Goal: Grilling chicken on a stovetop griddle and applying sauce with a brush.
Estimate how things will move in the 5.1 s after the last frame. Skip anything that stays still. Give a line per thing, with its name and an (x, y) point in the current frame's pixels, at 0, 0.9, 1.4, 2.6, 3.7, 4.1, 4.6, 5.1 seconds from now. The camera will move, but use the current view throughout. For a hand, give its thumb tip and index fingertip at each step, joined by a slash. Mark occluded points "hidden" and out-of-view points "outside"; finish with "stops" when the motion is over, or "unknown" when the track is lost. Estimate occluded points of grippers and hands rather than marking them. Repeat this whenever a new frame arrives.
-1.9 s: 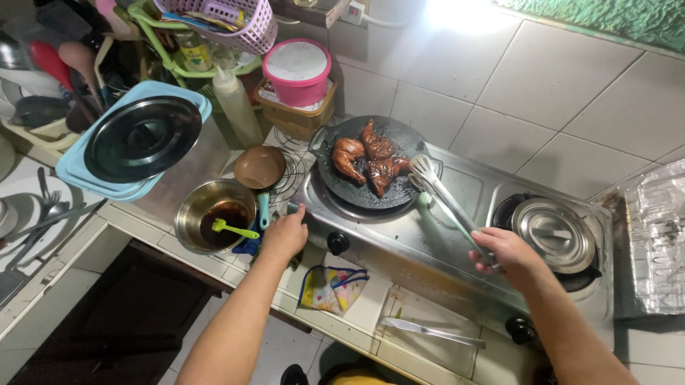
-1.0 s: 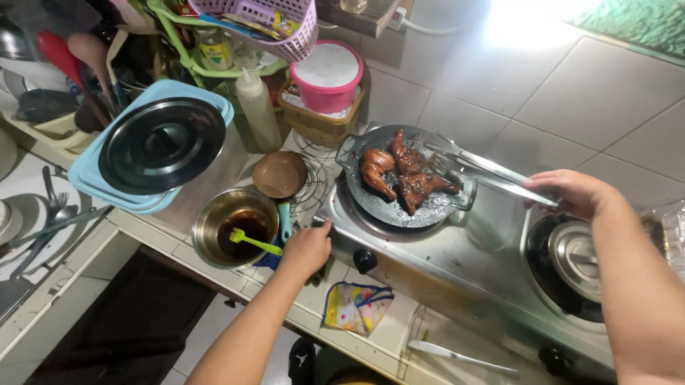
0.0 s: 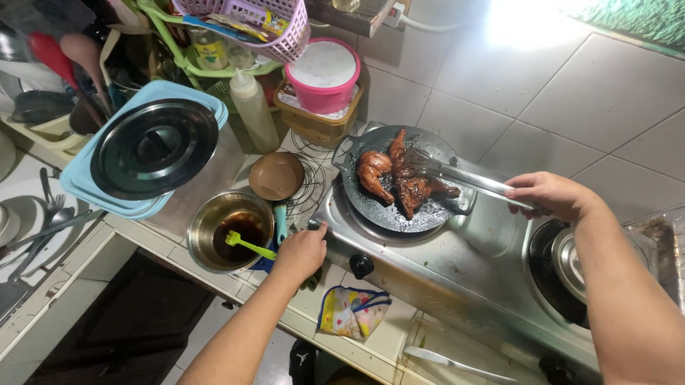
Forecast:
metal tongs: (471, 179) (479, 161) (453, 191) (437, 160) (431, 241) (428, 236) (447, 247) (507, 226)
glazed chicken leg quarter: (402, 156) (418, 153) (400, 153) stops
right hand: (507, 191)/(498, 193) (517, 180)/(514, 168) (482, 215)/(480, 197) (468, 188)/(472, 181) (459, 302)/(468, 274) (460, 292)/(462, 272) (486, 303)/(494, 276) (534, 264)/(531, 262)

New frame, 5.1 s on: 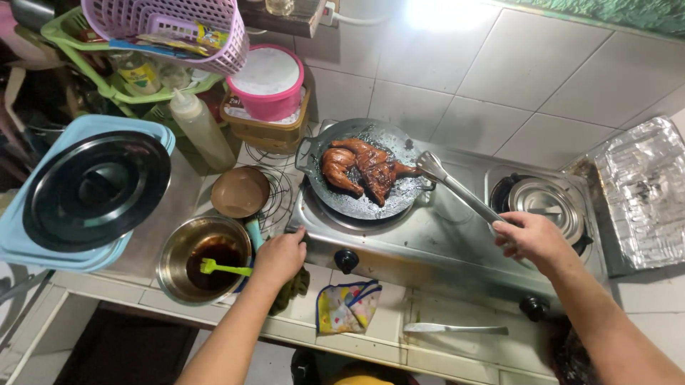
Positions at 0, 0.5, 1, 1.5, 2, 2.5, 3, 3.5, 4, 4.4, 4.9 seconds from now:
metal tongs: (467, 196) (464, 193) (461, 196) (453, 191) (445, 196) (442, 197) (439, 197) (460, 209) (434, 208) (422, 214) (418, 217)
left hand: (304, 246)/(303, 229) (305, 247)/(301, 230) (305, 248)/(299, 229) (306, 248)/(298, 228) (306, 248)/(298, 228) (307, 249)/(298, 227) (305, 249)/(297, 227) (307, 250)/(300, 228) (298, 245)/(298, 229) (295, 245)/(295, 234) (335, 321)/(335, 305)
right hand: (497, 223)/(493, 222) (494, 215)/(487, 220) (490, 216)/(481, 217) (484, 210)/(478, 218) (472, 215)/(466, 220) (468, 214)/(462, 222) (468, 219)/(461, 219) (494, 217)/(494, 232) (466, 220)/(464, 233) (453, 230)/(451, 245) (447, 238)/(444, 250)

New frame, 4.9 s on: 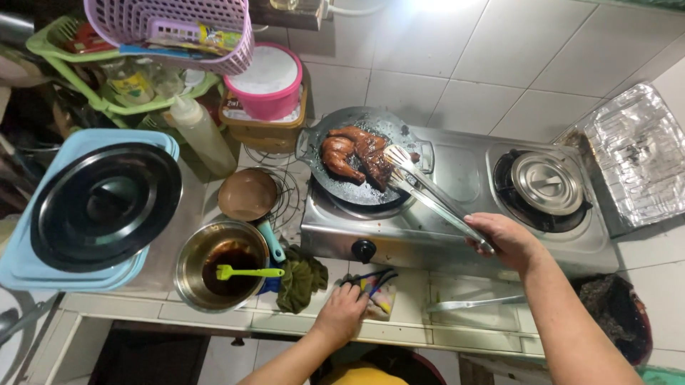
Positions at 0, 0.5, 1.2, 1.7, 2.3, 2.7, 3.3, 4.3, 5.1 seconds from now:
metal tongs: (437, 201) (439, 196) (436, 196) (441, 198) (442, 188) (443, 185) (447, 184) (447, 183) (452, 173)
glazed chicken leg quarter: (377, 164) (377, 164) (377, 164) (377, 164) (377, 164) (377, 164) (377, 164) (381, 166) (400, 146)
colorful patterned potholder: (371, 294) (345, 296) (274, 182) (291, 161) (296, 178) (301, 195) stops
left hand: (366, 312)/(364, 296) (351, 298)/(342, 293) (255, 157)/(261, 159) (290, 147)/(291, 149) (296, 160)/(294, 163) (300, 179)/(293, 182) stops
right hand: (468, 218)/(466, 230) (471, 211)/(473, 225) (467, 216)/(465, 226) (473, 216)/(470, 228) (471, 205)/(465, 209) (480, 203)/(483, 214) (484, 197)/(483, 209) (481, 198)/(481, 210) (483, 198)/(481, 196)

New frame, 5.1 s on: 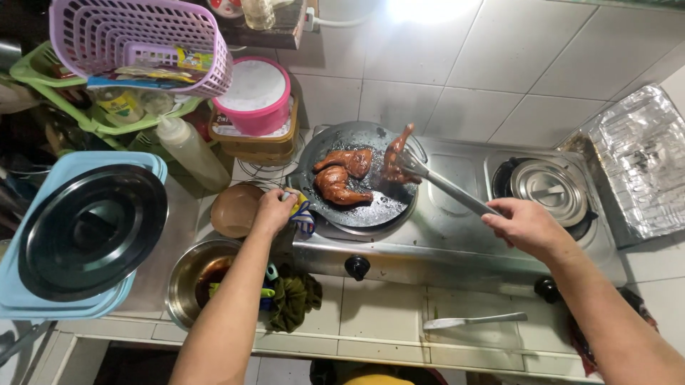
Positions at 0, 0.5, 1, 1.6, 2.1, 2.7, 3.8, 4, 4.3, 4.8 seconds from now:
metal tongs: (452, 189) (447, 184) (446, 173) (452, 153) (481, 164) (453, 168) (409, 225) (412, 216) (419, 221) (411, 214)
glazed chicken leg quarter: (397, 160) (392, 149) (386, 174) (385, 175) (388, 170) stops
colorful patterned potholder: (300, 210) (301, 207) (262, 216) (263, 245) (271, 226) (271, 218) (290, 211) (298, 206) stops
left hand: (296, 194)/(288, 197) (294, 194)/(285, 198) (248, 209)/(239, 213) (250, 238)/(240, 244) (259, 222)/(250, 227) (260, 212)/(254, 217) (281, 199)/(275, 204) (290, 193)/(283, 197) stops
right hand: (484, 217)/(482, 214) (480, 215)/(480, 198) (509, 178)/(488, 168) (513, 143)/(491, 136) (527, 178)/(518, 158) (488, 192)/(483, 185) (456, 254)/(450, 232) (462, 242)/(455, 227) (469, 250)/(464, 233) (476, 237)/(457, 217)

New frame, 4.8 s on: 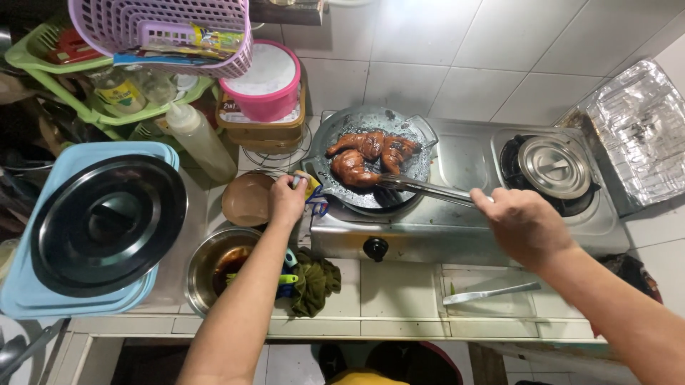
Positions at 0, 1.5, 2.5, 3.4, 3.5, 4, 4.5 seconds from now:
metal tongs: (432, 190) (507, 177) (491, 192) (567, 311) (570, 311) (516, 304) (516, 304)
colorful patterned potholder: (311, 191) (311, 199) (324, 215) (396, 286) (403, 287) (393, 289) (393, 289)
left hand: (305, 179)/(297, 182) (315, 178)/(305, 183) (331, 209)/(321, 211) (403, 307)/(397, 293) (404, 310)/(396, 295) (334, 305)/(328, 300) (205, 300)/(204, 302)
right hand: (498, 209)/(478, 191) (500, 225)/(505, 208) (500, 238)/(502, 216) (573, 288)/(554, 268) (565, 288)/(546, 268) (544, 291)/(526, 248) (330, 306)/(332, 274)

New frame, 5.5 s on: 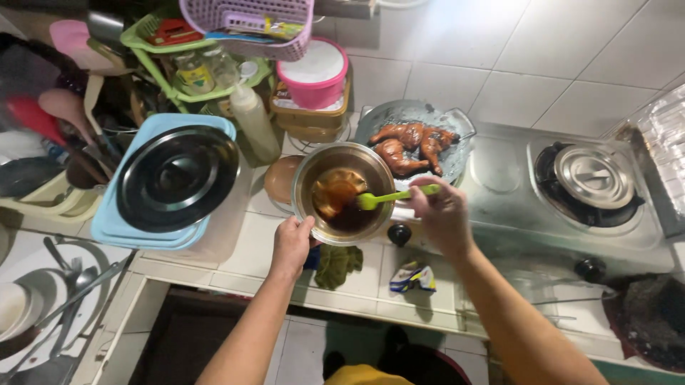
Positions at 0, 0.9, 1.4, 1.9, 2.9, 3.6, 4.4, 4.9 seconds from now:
steel sauce bowl: (344, 194) (357, 162) (352, 144) (330, 129) (317, 141) (325, 145) (342, 139) (333, 134)
green basting brush: (396, 197) (400, 162) (395, 148) (441, 142) (418, 170) (463, 153) (384, 151) (433, 143)
left hand: (311, 217)/(317, 224) (333, 186)/(338, 193) (321, 162)/(327, 170) (304, 145)/(308, 154) (294, 161)/(298, 168) (302, 166)/(308, 170) (312, 153)/(314, 167) (305, 149)/(310, 158)
right hand: (414, 188)/(409, 190) (421, 146)/(415, 148) (411, 132)/(407, 135) (474, 136)/(467, 137) (446, 181)/(435, 174) (489, 148)/(482, 148) (399, 135)/(396, 139) (465, 137)/(459, 139)

